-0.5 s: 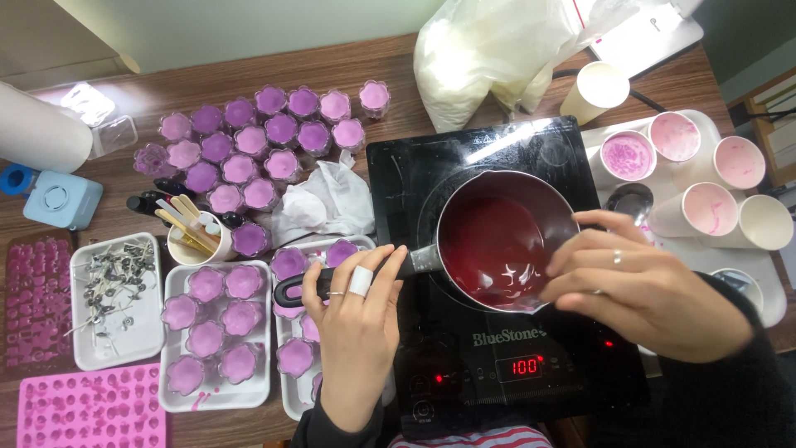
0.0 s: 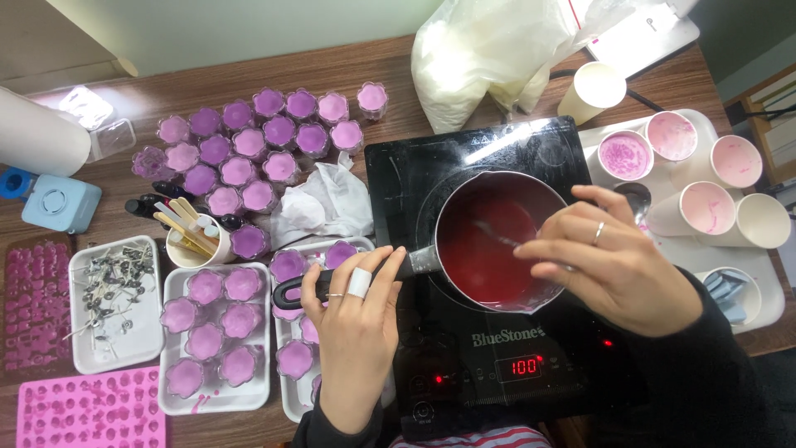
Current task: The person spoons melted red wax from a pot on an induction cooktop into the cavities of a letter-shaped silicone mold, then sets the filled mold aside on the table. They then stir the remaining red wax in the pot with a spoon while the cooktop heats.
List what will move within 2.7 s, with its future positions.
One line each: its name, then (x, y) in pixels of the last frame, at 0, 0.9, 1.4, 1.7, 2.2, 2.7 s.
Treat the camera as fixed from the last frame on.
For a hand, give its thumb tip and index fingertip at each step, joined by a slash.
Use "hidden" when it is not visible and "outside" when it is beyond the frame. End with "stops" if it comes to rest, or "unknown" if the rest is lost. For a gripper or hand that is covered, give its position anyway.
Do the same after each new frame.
metal stirring spoon: (505, 240) (530, 284) (492, 251) (537, 277) (482, 279) (510, 239)
right hand: (537, 272)/(527, 252) (559, 309)/(539, 296) (539, 271)/(523, 256) (562, 292)/(557, 289) (529, 312)/(510, 281) (541, 271)/(533, 246)

